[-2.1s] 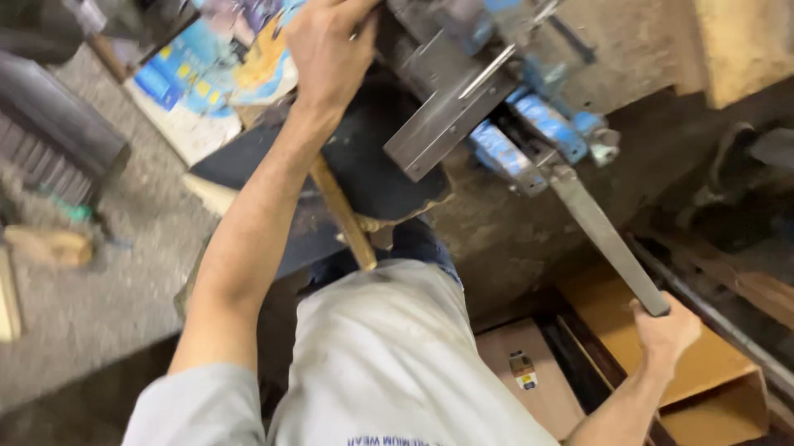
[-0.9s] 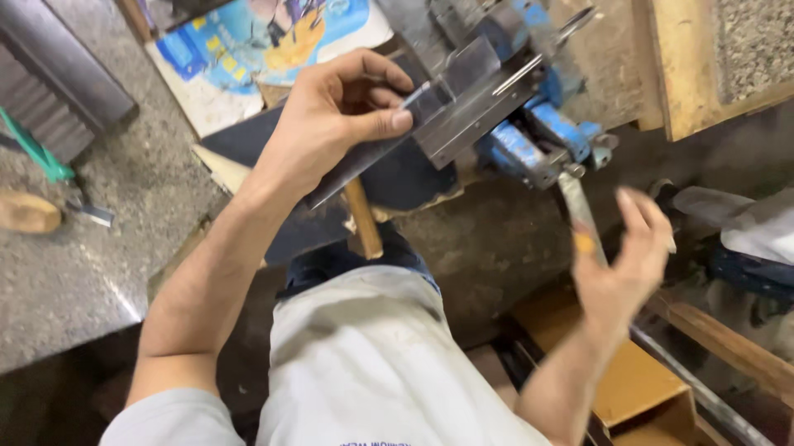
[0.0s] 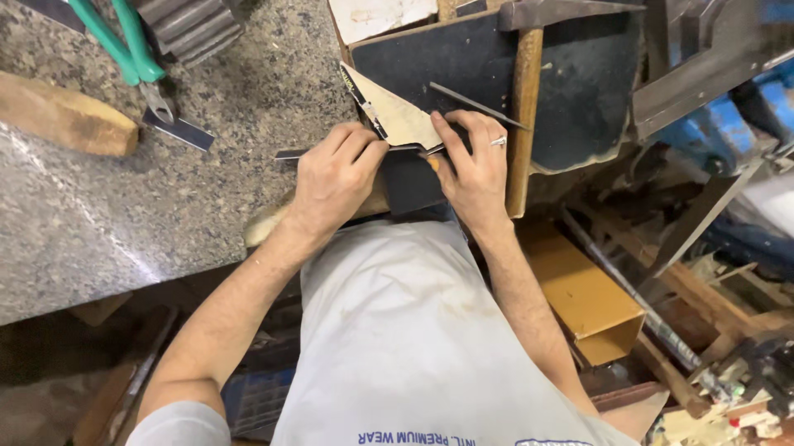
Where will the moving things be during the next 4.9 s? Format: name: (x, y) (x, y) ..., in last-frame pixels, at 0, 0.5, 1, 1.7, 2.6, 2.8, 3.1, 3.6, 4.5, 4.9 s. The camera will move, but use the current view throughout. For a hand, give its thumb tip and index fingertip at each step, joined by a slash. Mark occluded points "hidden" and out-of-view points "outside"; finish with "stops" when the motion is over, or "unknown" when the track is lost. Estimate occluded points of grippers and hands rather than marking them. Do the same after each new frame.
bent steel strip: (395, 149) (394, 137) (402, 135) (473, 163) outside outside hidden hidden (633, 54) (444, 177)
small plywood template: (395, 114) (401, 101) (408, 96) (405, 67) stops
long metal bender lever: (689, 223) (689, 223) (689, 223) (689, 223) (646, 211) (637, 202) (628, 200) (636, 200) (716, 212) (716, 212)
left hand: (375, 159)/(384, 145) (390, 144)/(399, 121) (398, 139)/(406, 123) (471, 172)/(488, 137) outside outside outside outside (615, 88)/(618, 52) (439, 189)/(437, 158)
right hand: (431, 157)/(436, 116) (430, 147)/(440, 113) (441, 142)/(443, 113) (529, 153)/(545, 135) (660, 266)/(668, 270) (640, 255)/(654, 253) (640, 257)/(652, 254) (636, 254)/(648, 252) (706, 189)/(773, 170) (495, 156)/(487, 138)

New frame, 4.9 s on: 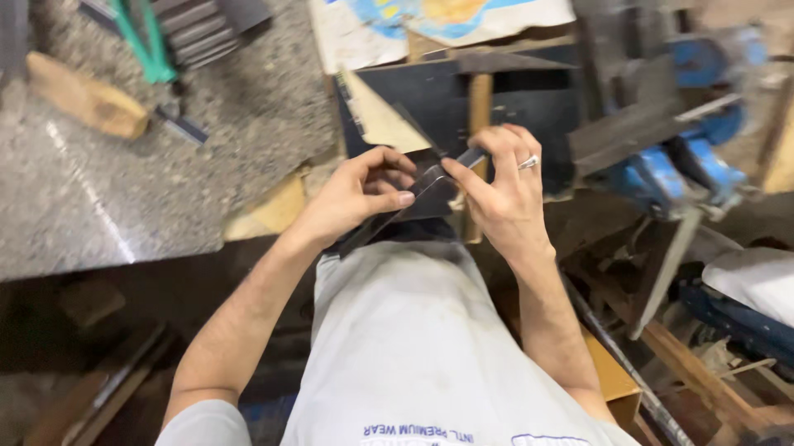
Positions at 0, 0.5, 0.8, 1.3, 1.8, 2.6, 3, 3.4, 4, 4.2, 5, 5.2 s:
bent steel strip: (416, 190) (361, 136) (375, 126) (396, 126) (404, 141) (386, 182) (291, 229) (209, 124) (188, 85) stops
small plywood template: (378, 118) (370, 111) (384, 99) (390, 100) (395, 114) (388, 97) stops
wooden-handled hammer: (480, 124) (480, 124) (480, 124) (480, 124) (480, 124) (480, 124) (480, 124) (480, 124) (480, 124) (480, 124) (467, 126) (445, 124)
flat steel bar: hidden hidden hidden hidden hidden (4, 63) (4, 63) (4, 63) outside (75, 56) (141, 60) (139, 60)
left hand: (410, 200)/(411, 175) (359, 160)/(366, 145) (384, 143)/(396, 115) (392, 134)/(397, 114) (392, 141)/(397, 122) (382, 182)/(377, 167) (305, 195)/(291, 173) (117, 62)/(78, 42) (76, 46)/(71, 40) (122, 88)/(120, 69) (152, 96)/(152, 77) (157, 101)/(157, 76)
right hand: (460, 176)/(451, 157) (401, 158)/(407, 124) (420, 147)/(415, 123) (424, 151)/(420, 123) (419, 154)/(422, 124) (416, 182)/(416, 176) (329, 231)/(323, 197) (272, 142)/(276, 147) (268, 122)/(275, 134) (266, 124)/(272, 135) (470, 111)/(503, 88) (442, 95)/(460, 79)

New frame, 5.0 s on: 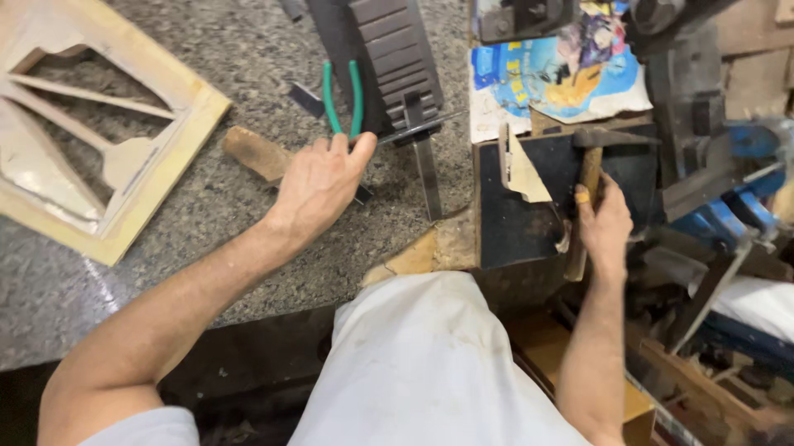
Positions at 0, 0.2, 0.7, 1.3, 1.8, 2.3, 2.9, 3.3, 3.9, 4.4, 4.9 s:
bent steel strip: (424, 159) (424, 159) (424, 159) (424, 159) (466, 169) (537, 219) (529, 223) (529, 213) (532, 216) (604, 252) (731, 315)
small plywood template: (524, 170) (524, 170) (524, 170) (524, 170) (524, 170) (533, 163) (499, 197) (495, 190) (494, 191) (527, 208) (626, 238)
wooden-handled hammer: (586, 198) (594, 201) (470, 175) (607, 216) stops
flat steel bar: (397, 136) (396, 137) (391, 142) (305, 49) (350, 99) stops
left hand: (346, 155)/(354, 140) (349, 160)/(361, 140) (349, 160)/(362, 140) (297, 82)/(282, 72) (370, 105)/(362, 81) (499, 210)/(523, 196) (503, 226)/(519, 221) (512, 217)/(528, 195) (513, 217)/(535, 192) (539, 232)/(563, 208) (687, 275)/(667, 208)
right hand: (584, 186)/(609, 172) (590, 178)/(590, 164) (466, 208)/(474, 189) (591, 199)/(618, 172) (463, 178)/(460, 168) (542, 198)/(570, 173) (537, 249)/(554, 208) (532, 221)/(534, 206) (513, 223)/(530, 207) (544, 240)/(578, 217) (630, 278)/(665, 227)

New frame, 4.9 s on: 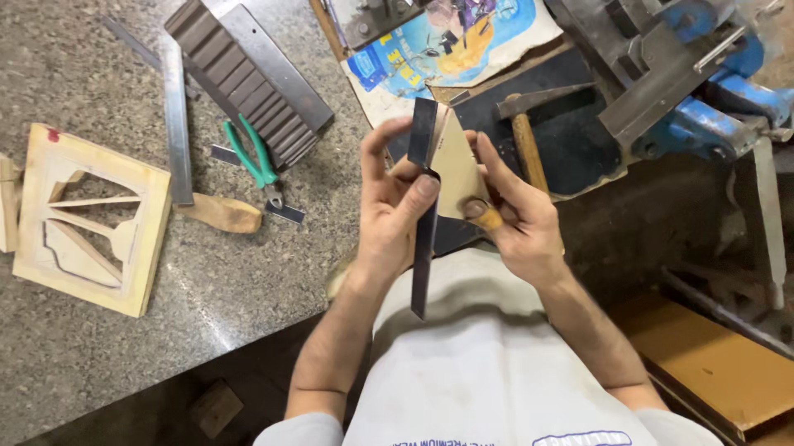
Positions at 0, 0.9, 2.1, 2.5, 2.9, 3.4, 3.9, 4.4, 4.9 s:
bent steel strip: (424, 208) (410, 214) (406, 195) (410, 195) (412, 196) (406, 200) (401, 200) stops
small plywood template: (457, 167) (465, 180) (471, 185) (476, 183) (472, 183) (467, 186) (461, 185) (455, 185) (454, 182)
left hand: (434, 183)/(407, 125) (424, 206)/(408, 172) (424, 208)/(410, 164) (424, 209)/(412, 170) (418, 208)/(410, 172) (404, 213)/(402, 172) (406, 216)/(399, 172) (401, 215)/(397, 174) (409, 219)/(393, 164)
right hand: (464, 207)/(480, 142) (471, 225)/(480, 167) (470, 225)/(481, 172) (473, 229)/(483, 172) (471, 228)/(479, 171) (465, 230)/(472, 173) (459, 228)/(465, 174) (452, 228)/(457, 175) (451, 217)/(454, 170)

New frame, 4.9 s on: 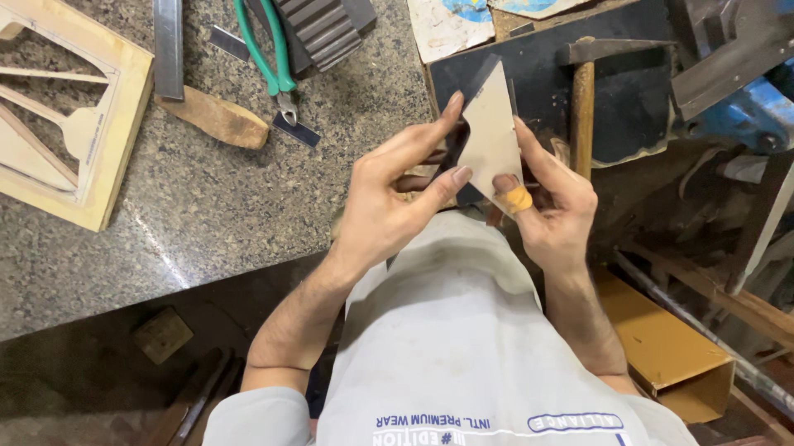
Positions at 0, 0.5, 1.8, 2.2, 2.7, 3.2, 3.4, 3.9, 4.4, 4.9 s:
bent steel strip: (455, 146) (332, 84) outside outside outside (368, 56) (410, 85) (453, 96) (447, 109) (422, 143)
small plywood template: (491, 139) (510, 114) hidden hidden hidden (504, 111) (507, 133) (489, 116) (489, 124) (472, 123)
wooden-handled hammer: (582, 121) (577, 112) outside outside (440, 105) (575, 95) stops
left hand: (456, 170)/(454, 101) (331, 77)/(333, 63) outside outside outside (364, 100)/(367, 42) (406, 133)/(413, 74) (447, 141)/(458, 101) (446, 150)/(455, 114) (440, 130)/(427, 84)
right hand: (496, 176)/(512, 123) (554, 136)/(584, 111) (357, 35)/outside (360, 44)/outside (451, 128)/(467, 73) (495, 131)/(528, 100) (502, 116)/(524, 95) (495, 113)/(515, 74) (494, 118)/(515, 80) (476, 123)/(495, 83)

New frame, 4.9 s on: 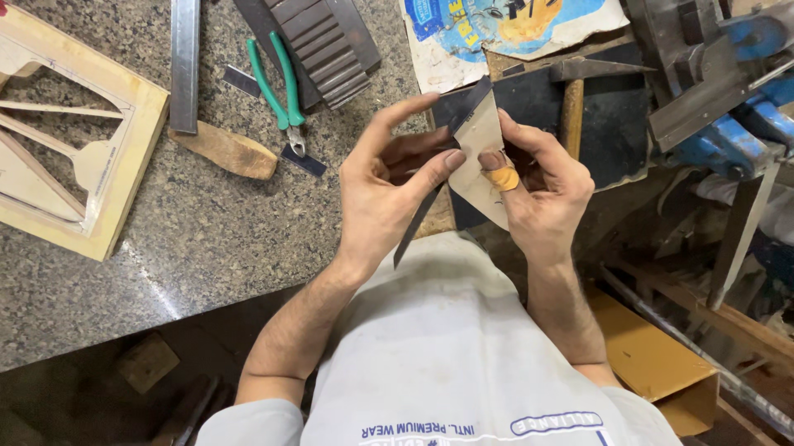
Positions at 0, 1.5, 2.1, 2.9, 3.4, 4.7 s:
bent steel strip: (437, 173) (438, 132) outside outside outside outside
small plywood template: (481, 155) (470, 147) (492, 126) stops
wooden-handled hammer: (572, 126) (572, 126) (562, 131) outside outside (670, 72)
left hand: (455, 162)/(443, 120) (434, 164)/(432, 111) outside outside outside outside
right hand: (485, 155)/(502, 119) (474, 133)/(480, 112) (547, 136)/(565, 108) outside outside (654, 73)/(679, 19)

